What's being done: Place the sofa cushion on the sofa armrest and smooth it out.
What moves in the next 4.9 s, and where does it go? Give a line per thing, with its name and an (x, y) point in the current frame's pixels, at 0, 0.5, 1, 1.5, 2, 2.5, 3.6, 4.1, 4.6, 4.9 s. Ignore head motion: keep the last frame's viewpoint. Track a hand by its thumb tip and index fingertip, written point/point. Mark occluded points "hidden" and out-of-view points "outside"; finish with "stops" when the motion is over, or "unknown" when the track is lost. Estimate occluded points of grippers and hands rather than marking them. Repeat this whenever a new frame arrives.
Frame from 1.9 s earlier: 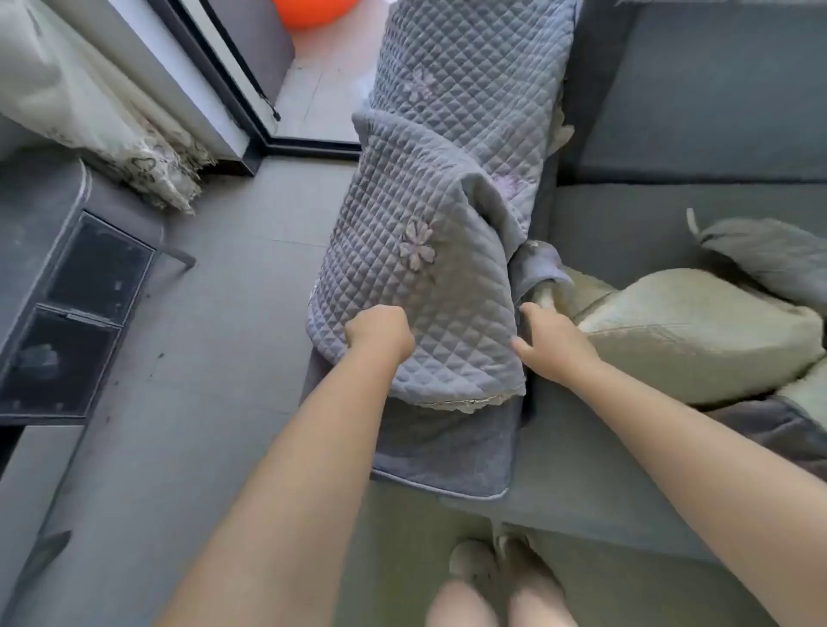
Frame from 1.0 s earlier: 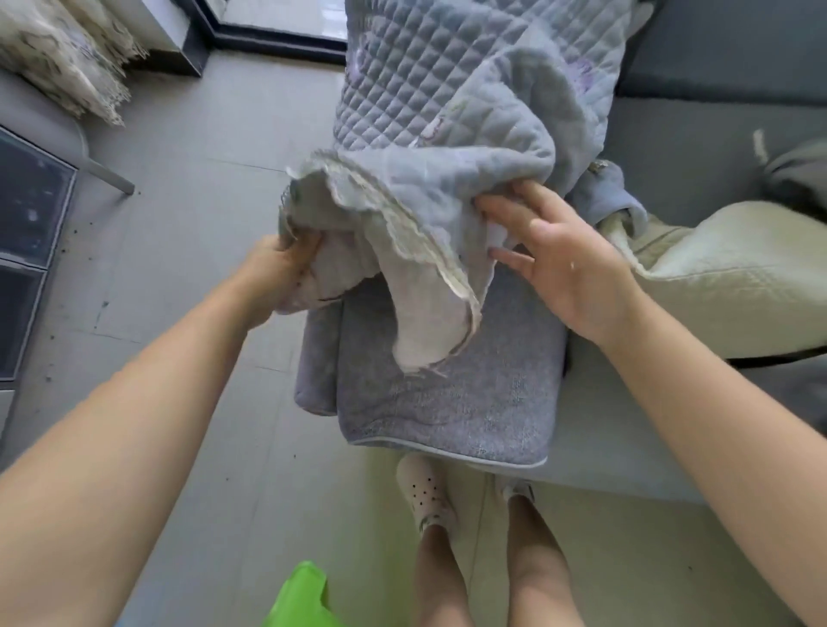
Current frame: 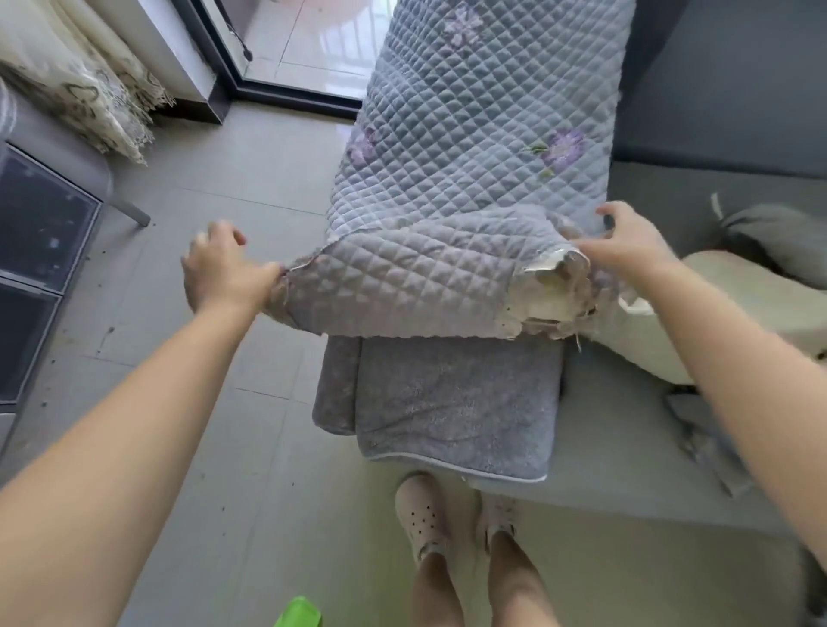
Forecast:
gray quilted cover with purple flowers: (472, 175) (477, 198) (489, 187) (511, 177) (515, 131) (442, 210) (466, 267) (456, 285) (436, 320) (428, 299)
left hand: (272, 264)/(253, 251) (396, 368)/(392, 315) (469, 351)/(381, 311) (402, 291)/(407, 282) (326, 264)/(353, 263) (233, 283)/(221, 307) (319, 369)/(323, 328) (317, 435)/(282, 434) (328, 424)/(364, 426) (324, 427)/(344, 422)
right hand: (572, 247)/(585, 225) (518, 347)/(476, 320) (490, 316)/(514, 336) (560, 292)/(593, 311) (582, 246)/(570, 198) (585, 345)/(577, 278) (545, 398)/(542, 408) (503, 394)/(483, 396) (478, 409)/(440, 407) (460, 408)/(440, 407)

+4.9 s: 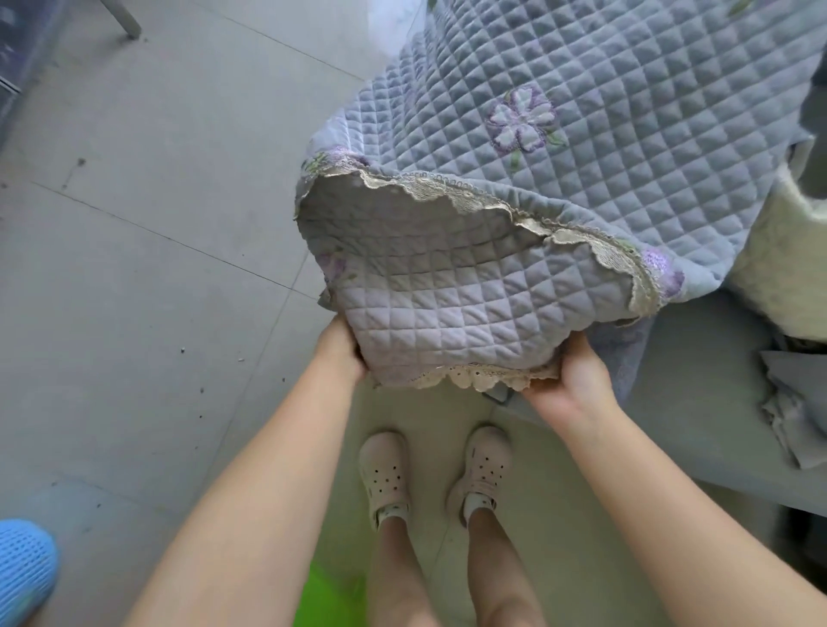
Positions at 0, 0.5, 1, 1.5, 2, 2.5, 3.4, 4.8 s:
gray quilted cover with purple flowers: (549, 149) (544, 160) (580, 175) (610, 194) (561, 241) (527, 250) (590, 189) (532, 214)
left hand: (361, 304)/(383, 305) (329, 367)/(309, 376) (456, 357)/(423, 312) (493, 415)/(485, 403) (514, 403)/(510, 393) (510, 397)/(502, 392) (354, 278)/(369, 290) (335, 274)/(337, 289)
right hand: (557, 305)/(522, 303) (512, 357)/(501, 339) (598, 325)/(588, 340) (673, 379)/(651, 412) (650, 388)/(605, 410) (628, 375)/(592, 396) (491, 285)/(492, 256) (447, 237)/(447, 214)

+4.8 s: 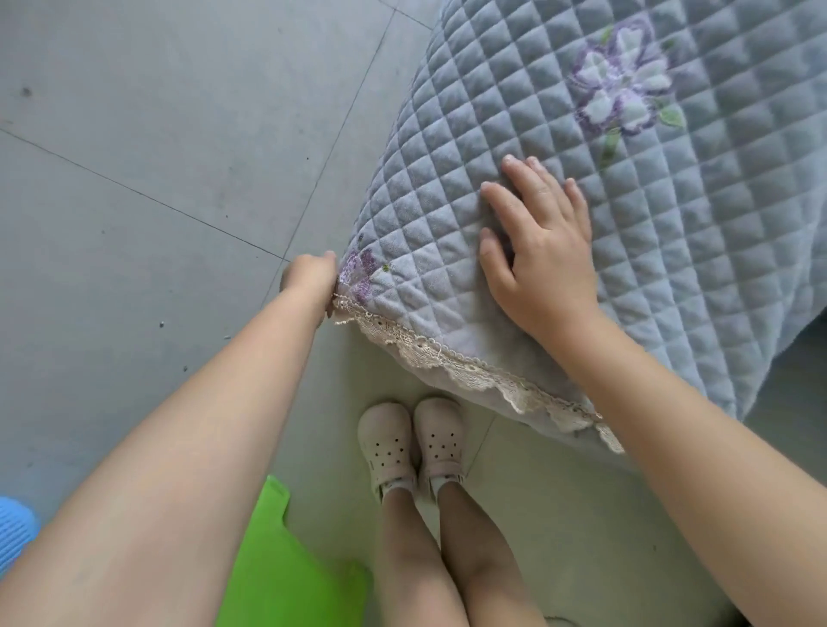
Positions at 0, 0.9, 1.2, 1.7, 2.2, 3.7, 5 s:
gray quilted cover with purple flowers: (607, 194) (811, 38) outside outside outside outside outside
left hand: (328, 257)/(332, 274) (767, 228)/(761, 142) outside outside/(813, 213) (706, 242)/(685, 208) (807, 190)/(771, 177) outside
right hand: (487, 225)/(488, 188) outside outside outside/(817, 252) (823, 265)/outside outside outside

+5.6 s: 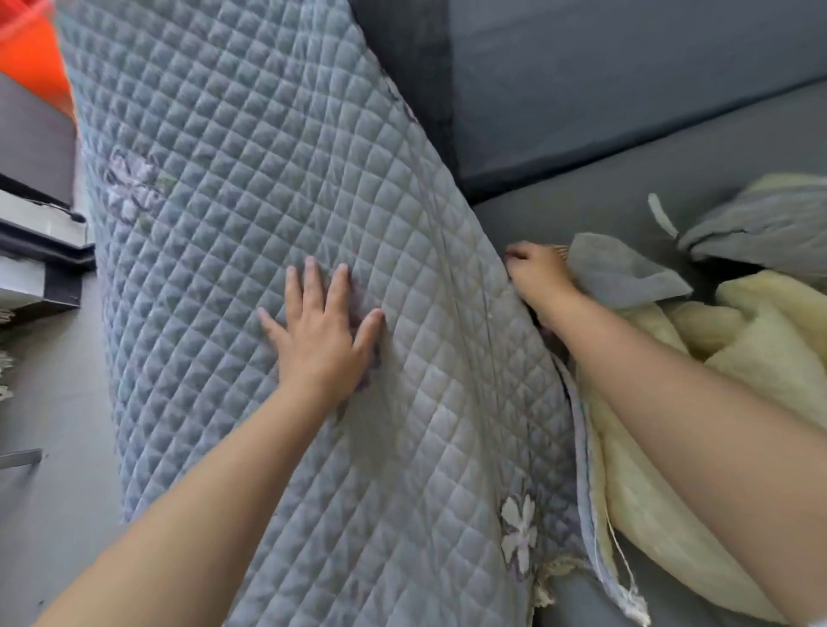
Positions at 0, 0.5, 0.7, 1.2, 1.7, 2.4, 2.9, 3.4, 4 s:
gray quilted cover with purple flowers: (310, 336) (324, 287) (354, 282) (324, 294) (298, 307) (297, 293) (290, 281) (290, 307) (299, 306)
left hand: (372, 303)/(337, 258) (358, 235)/(321, 190) (361, 234)/(321, 192) (366, 233)/(324, 194) (359, 238)/(327, 196) stops
right hand: (505, 261)/(495, 265) (500, 217)/(500, 210) (643, 228)/(623, 199) (444, 221)/(498, 194) (437, 231)/(439, 225) (423, 262)/(421, 255) unknown

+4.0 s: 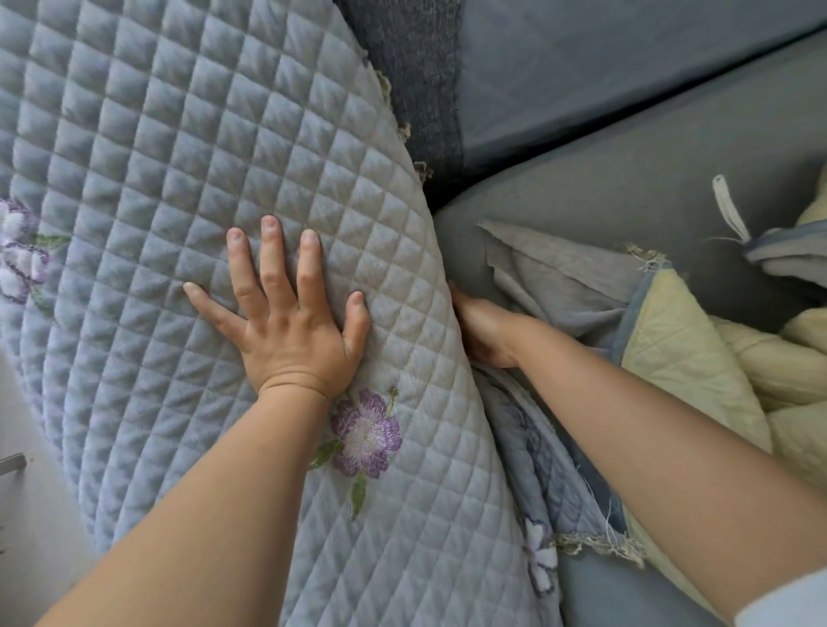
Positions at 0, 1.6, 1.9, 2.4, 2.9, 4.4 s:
gray quilted cover with purple flowers: (284, 368) (270, 383) (278, 449) (286, 438) (293, 456) (312, 481)
left hand: (351, 284)/(297, 229) (349, 282)/(295, 217) (429, 467)/(375, 391) (415, 481)/(377, 421) (410, 480)/(374, 420) (443, 511)/(385, 454)
right hand: (432, 276)/(413, 309) (483, 398)/(472, 401) (490, 446)/(475, 419) (458, 389)/(447, 398) (473, 419)/(461, 414) (523, 535)/(505, 517)

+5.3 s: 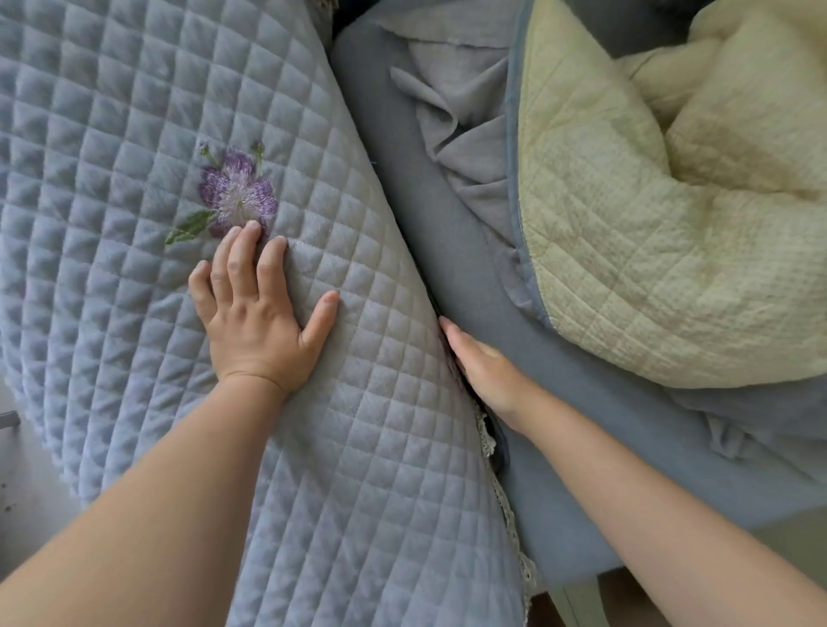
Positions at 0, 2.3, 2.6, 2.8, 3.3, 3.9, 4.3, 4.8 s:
gray quilted cover with purple flowers: (213, 284) (172, 216) (174, 219) (183, 227) (179, 235) (172, 243) (216, 327) (216, 327)
pale yellow quilted cover with gray ruffle: (678, 213) (678, 213) (678, 213) (678, 213) (678, 213) (707, 187) (779, 201) (796, 306)
left hand: (331, 283)/(271, 236) (260, 89)/(189, 29) (263, 88)/(193, 14) (264, 85)/(192, 11) (264, 91)/(196, 18) (261, 84)/(184, 22) (407, 302)/(349, 225) (446, 573)/(410, 443)
right hand: (444, 327)/(435, 328) (350, 168)/(340, 187) (318, 20)/(310, 72) unknown

